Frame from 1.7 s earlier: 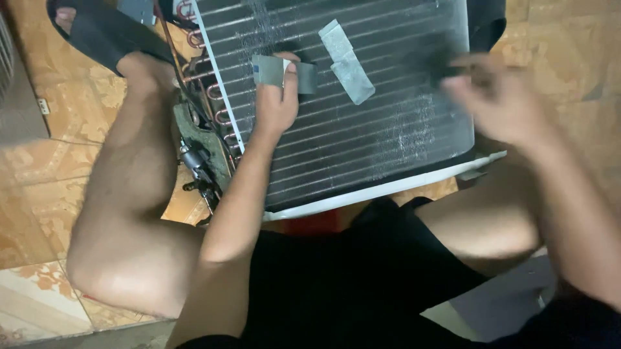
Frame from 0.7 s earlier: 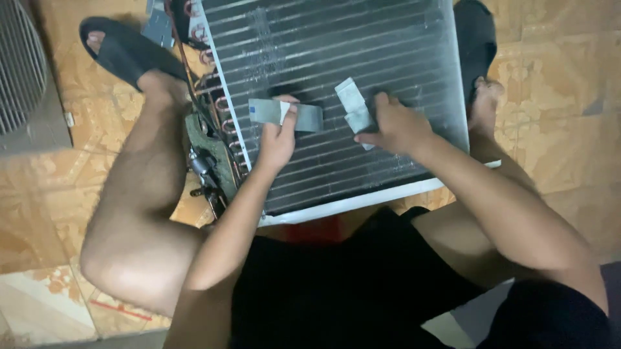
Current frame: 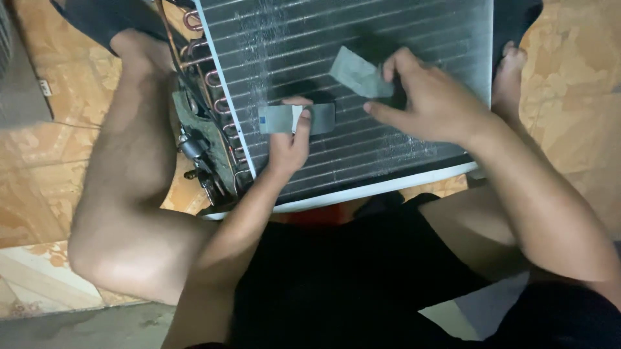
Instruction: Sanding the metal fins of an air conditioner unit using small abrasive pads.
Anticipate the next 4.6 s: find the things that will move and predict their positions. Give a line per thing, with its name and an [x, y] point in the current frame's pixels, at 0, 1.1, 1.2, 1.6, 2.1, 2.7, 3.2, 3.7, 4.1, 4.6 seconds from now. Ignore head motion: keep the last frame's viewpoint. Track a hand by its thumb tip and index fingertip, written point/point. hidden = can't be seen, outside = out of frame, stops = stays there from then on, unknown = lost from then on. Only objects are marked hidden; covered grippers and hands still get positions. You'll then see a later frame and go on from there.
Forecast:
grey strip with white band and blue mark: [296, 118] [305, 122] [306, 121] [313, 113] [309, 113] [320, 124] [327, 138] stops
plain creased grey strip: [365, 78] [434, 97] [438, 101] [433, 85] [388, 94] [402, 116] [397, 113] [385, 109] [385, 109] [383, 105]
left hand: [304, 115]/[309, 105] [322, 124]/[320, 104] [321, 121]/[320, 102] [326, 114]/[318, 96] [302, 122]/[314, 97] [307, 145]/[315, 124] [329, 156]/[322, 135] [326, 146]/[336, 127] stops
right hand: [373, 108]/[394, 83] [412, 119]/[408, 93] [422, 120]/[415, 102] [419, 105]/[446, 68] [400, 104]/[410, 81] [423, 131]/[410, 114] [399, 124]/[408, 112] [386, 121]/[391, 108] stops

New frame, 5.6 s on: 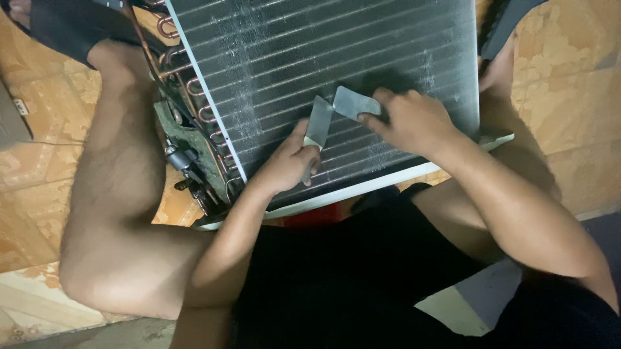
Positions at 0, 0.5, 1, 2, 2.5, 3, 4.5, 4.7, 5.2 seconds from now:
right hand: [368, 116]/[377, 105] [370, 116]/[378, 107] [370, 119]/[379, 107] [366, 122]/[373, 119] [374, 125]/[377, 122] [374, 121]/[378, 118] [366, 120]/[373, 112] stops

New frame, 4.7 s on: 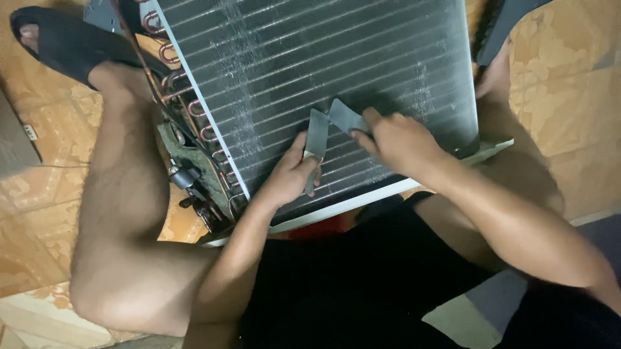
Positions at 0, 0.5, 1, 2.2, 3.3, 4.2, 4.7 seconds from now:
grey strip with white band and blue mark: [315, 147] [315, 145] [310, 135] [292, 142] [293, 146] [295, 141] [295, 133]
plain creased grey strip: [355, 121] [357, 121] [358, 129] [333, 324] outside [403, 138] [418, 144]
left hand: [316, 157]/[325, 137] [317, 157]/[324, 134] [313, 151]/[317, 131] [300, 157]/[298, 153] [304, 159]/[294, 164] [306, 156]/[285, 134] [307, 152]/[283, 128]
right hand: [362, 133]/[367, 130] [362, 135]/[369, 127] [367, 141]/[371, 136] [383, 317]/[340, 305] [340, 329]/[317, 330] [428, 161]/[418, 138] [428, 167]/[426, 139]

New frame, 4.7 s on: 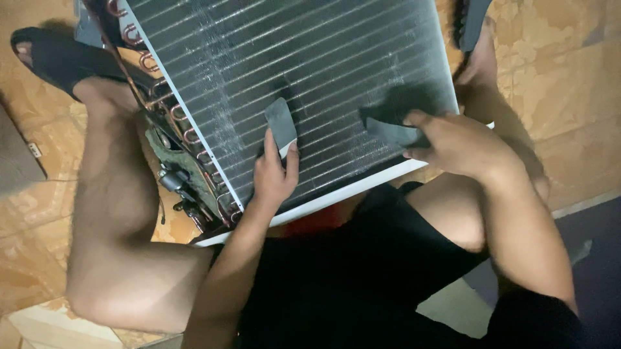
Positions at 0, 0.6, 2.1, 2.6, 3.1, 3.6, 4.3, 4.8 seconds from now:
grey strip with white band and blue mark: [283, 132] [282, 131] [312, 142] [309, 139] [308, 136] [279, 125] [289, 129] [288, 134]
plain creased grey strip: [400, 134] [406, 124] [372, 123] [370, 119] [367, 118] [362, 109] [341, 112] [338, 111]
left hand: [295, 148]/[271, 128] [292, 148]/[263, 122] [316, 167]/[301, 119] [305, 164]/[301, 122] [306, 162]/[298, 121] [294, 153]/[269, 108] [284, 144]/[283, 126] [283, 147]/[283, 133]
right hand: [410, 155]/[408, 129] [426, 153]/[410, 108] [393, 130]/[382, 105] [399, 124]/[379, 96] [386, 132]/[383, 101] [382, 132]/[379, 97] [368, 132]/[352, 99] [364, 130]/[349, 99]

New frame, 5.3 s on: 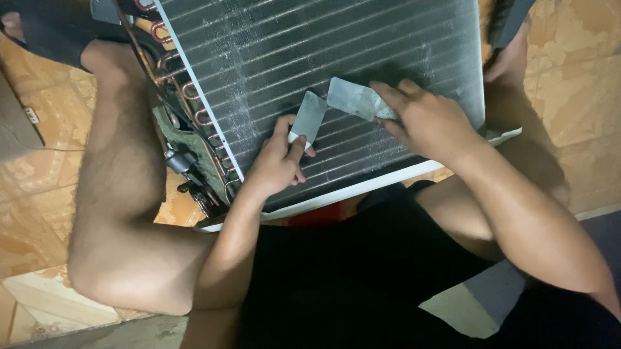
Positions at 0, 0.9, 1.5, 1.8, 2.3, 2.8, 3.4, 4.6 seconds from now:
grey strip with white band and blue mark: [306, 123] [307, 126] [307, 125] [307, 125] [305, 124] [306, 123] [305, 124] [303, 145]
plain creased grey strip: [362, 101] [359, 105] [360, 107] [359, 107] [357, 103] [358, 104] [361, 97] [389, 140]
left hand: [300, 139]/[299, 124] [301, 143]/[301, 122] [302, 141]/[303, 123] [301, 141]/[304, 124] [300, 142]/[304, 125] [301, 141]/[305, 126] [300, 141]/[304, 126] [291, 163]/[302, 158]
right hand: [389, 123]/[376, 89] [383, 128]/[372, 92] [375, 130]/[372, 97] [373, 130]/[369, 97] [375, 128]/[369, 92] [374, 128]/[368, 92] [380, 123]/[373, 83] [407, 168]/[397, 123]

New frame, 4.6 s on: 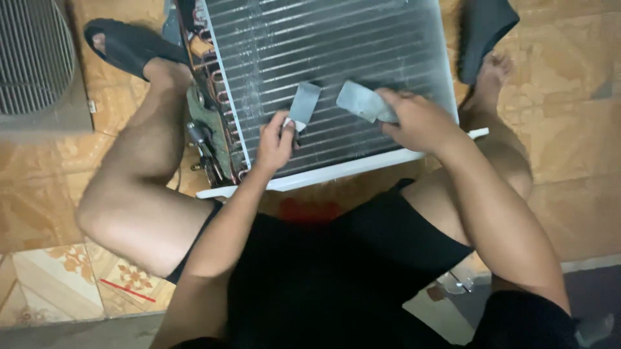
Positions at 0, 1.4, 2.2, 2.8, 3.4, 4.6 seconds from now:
grey strip with white band and blue mark: [302, 110] [230, 29] [224, 30] [225, 33] [219, 30] [213, 23]
plain creased grey strip: [370, 104] [387, 72] [380, 57] [386, 60] [287, 41] [282, 52]
left hand: [289, 123]/[299, 121] [236, 39]/[234, 28] [226, 35]/[240, 21] [227, 38]/[238, 26] [230, 40]/[223, 25] [222, 37]/[219, 21]
right hand: [382, 127]/[378, 93] [398, 91]/[392, 69] [386, 63]/[382, 44] [384, 65]/[378, 50] [275, 42]/[276, 22] [272, 57]/[273, 34]

